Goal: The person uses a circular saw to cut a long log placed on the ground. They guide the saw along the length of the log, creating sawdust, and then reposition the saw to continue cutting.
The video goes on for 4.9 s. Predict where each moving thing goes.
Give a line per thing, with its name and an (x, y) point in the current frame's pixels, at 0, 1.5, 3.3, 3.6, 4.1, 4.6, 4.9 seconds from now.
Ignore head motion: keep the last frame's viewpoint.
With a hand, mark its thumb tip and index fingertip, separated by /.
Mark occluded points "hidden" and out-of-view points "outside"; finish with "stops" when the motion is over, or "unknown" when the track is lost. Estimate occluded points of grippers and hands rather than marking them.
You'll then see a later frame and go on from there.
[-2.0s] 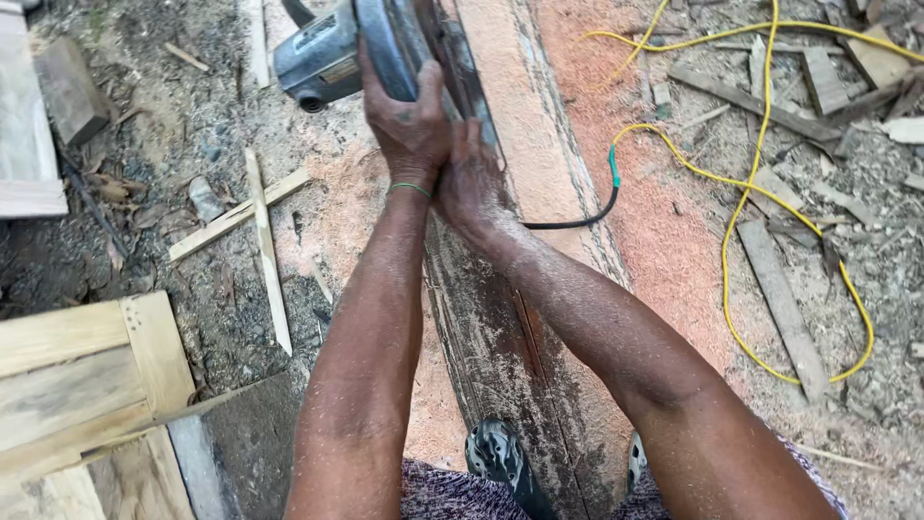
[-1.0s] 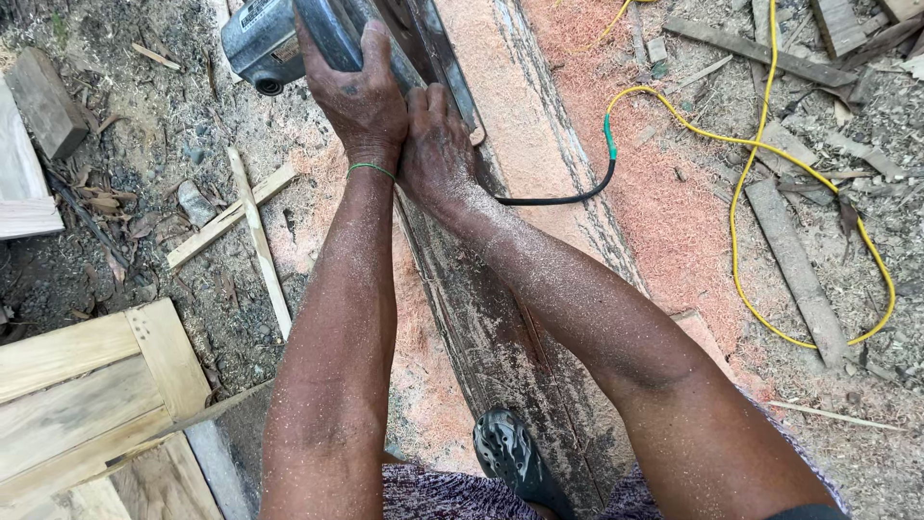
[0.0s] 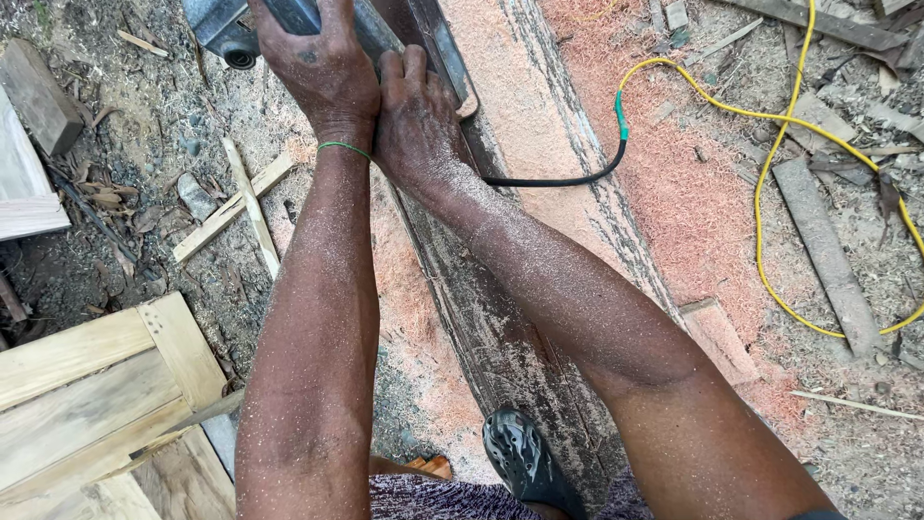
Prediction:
grey circular saw: (296, 17) hidden outside outside outside outside outside

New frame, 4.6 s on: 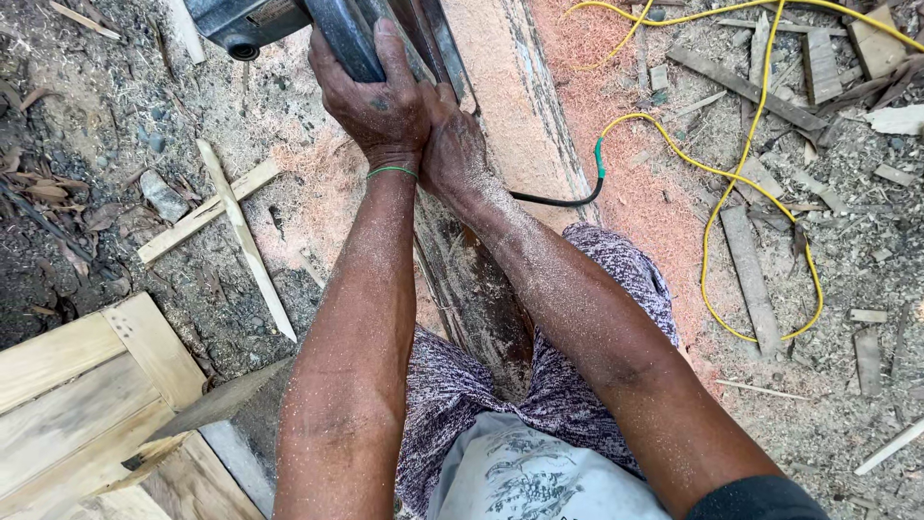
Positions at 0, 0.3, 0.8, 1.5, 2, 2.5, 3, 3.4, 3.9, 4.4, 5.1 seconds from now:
grey circular saw: (344, 29) (341, 25) (336, 7) outside outside (354, 22) (358, 24) outside outside outside outside
left hand: (384, 36)/(334, 14) (380, 28)/(330, 10) (376, 19)/(329, 4) (372, 2)/outside outside outside unknown
right hand: (400, 134)/(420, 82) (394, 131)/(418, 79) (394, 122)/(415, 91) (386, 118)/(411, 73) (380, 104)/(403, 65) (377, 94)/(406, 46) (416, 85)/(434, 45) (401, 87)/(418, 56) (405, 99)/(418, 79) (359, 72)/(375, 18) (346, 52)/(367, 6)

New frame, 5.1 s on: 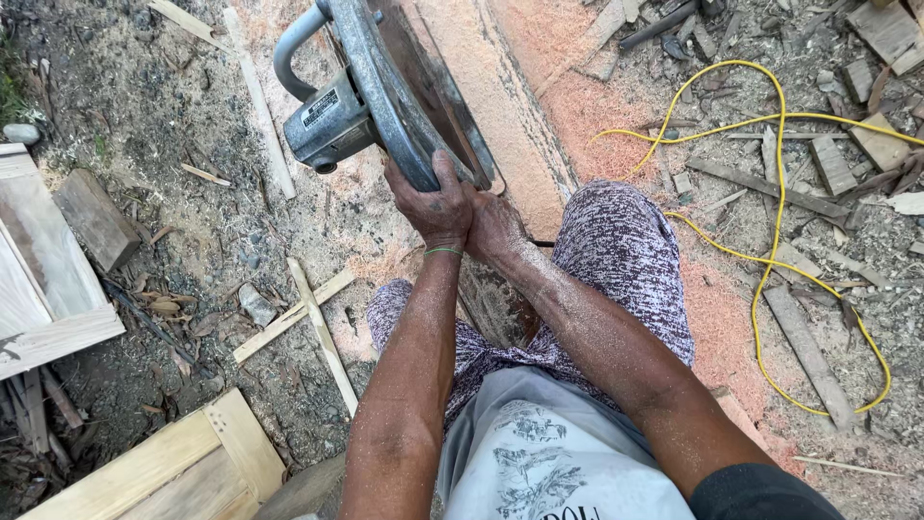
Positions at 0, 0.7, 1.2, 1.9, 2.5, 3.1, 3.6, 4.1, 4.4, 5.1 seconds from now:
grey circular saw: (384, 95) (383, 91) (376, 82) (369, 83) (370, 96) (362, 78) (357, 69) (352, 65) (350, 58) (346, 51)
left hand: (440, 156)/(407, 146) (437, 149)/(404, 142) (430, 139)/(399, 133) (423, 128)/(385, 116) (423, 130)/(387, 119) (413, 110)/(375, 99) (405, 95)/(371, 87) (401, 86)/(370, 81) (400, 86)/(369, 83) (397, 80)/(366, 73)
right hand: (446, 229)/(459, 195) (445, 221)/(459, 191) (440, 211)/(454, 184) (444, 200)/(456, 180) (439, 200)/(447, 183) (419, 188)/(423, 149) (420, 179)/(423, 142) (420, 175)/(426, 137) (431, 187)/(435, 151) (421, 165)/(425, 152)

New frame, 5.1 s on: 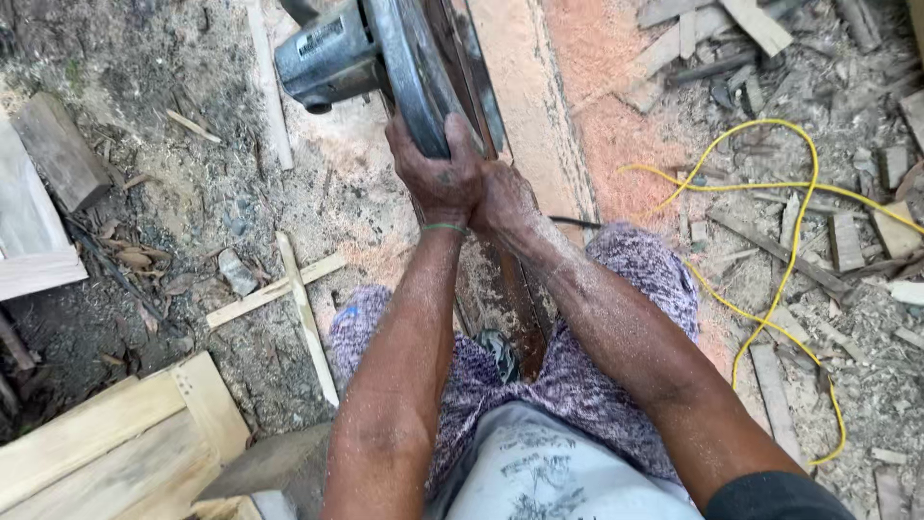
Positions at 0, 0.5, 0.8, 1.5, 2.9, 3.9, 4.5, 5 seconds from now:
grey circular saw: (390, 61) (381, 28) (377, 27) (364, 9) outside outside outside outside
left hand: (450, 116)/(413, 97) (441, 95)/(394, 71) (445, 98)/(381, 69) (441, 106)/(366, 64) (424, 41)/outside (417, 24)/outside (411, 2)/outside outside
right hand: (450, 190)/(457, 175) (443, 181)/(451, 146) (453, 181)/(468, 164) (446, 180)/(458, 155) (422, 151)/(434, 90) (422, 132)/(429, 81) (415, 115)/(422, 69) (412, 107)/(416, 57)

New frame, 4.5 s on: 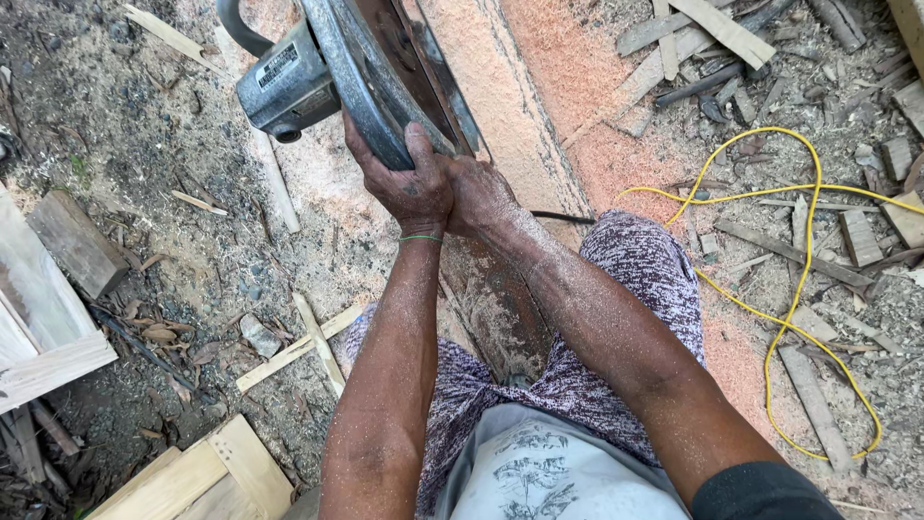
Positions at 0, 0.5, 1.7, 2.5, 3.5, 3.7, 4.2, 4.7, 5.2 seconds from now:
grey circular saw: (351, 75) (343, 63) (290, 34) outside outside outside outside outside outside
left hand: (414, 130)/(345, 100) (407, 115)/(339, 89) (359, 71)/(276, 42) (346, 38)/(278, 9) (349, 10)/outside (346, 3)/outside outside outside outside
right hand: (425, 213)/(427, 168) (422, 206)/(420, 159) (424, 160)/(438, 128) (392, 132)/(411, 106) (358, 100)/(374, 74) (355, 95)/(371, 70) (350, 74)/(363, 54) (337, 87)/(349, 39) (346, 98)/(350, 45)

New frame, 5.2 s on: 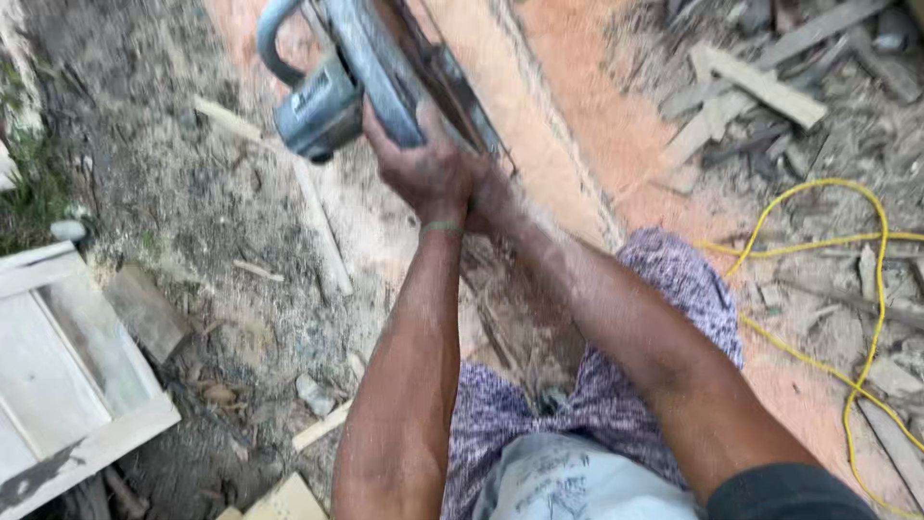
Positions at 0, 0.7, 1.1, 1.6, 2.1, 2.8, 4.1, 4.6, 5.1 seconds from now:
grey circular saw: (368, 79) (370, 47) (365, 40) (357, 27) (352, 26) (344, 10) (330, 72) outside outside
left hand: (424, 93)/(365, 78) (410, 67)/(354, 50) (401, 52)/(347, 37) (390, 35)/(337, 20) (387, 30)/(336, 17) (385, 25)/(331, 5) outside outside outside
right hand: (430, 194)/(434, 147) (421, 177)/(425, 127) (414, 166)/(418, 114) (399, 152)/(403, 88) (403, 143)/(405, 85) (399, 146)/(399, 84) (388, 121)/(392, 74) (372, 111)/(379, 61) (378, 118)/(382, 67)

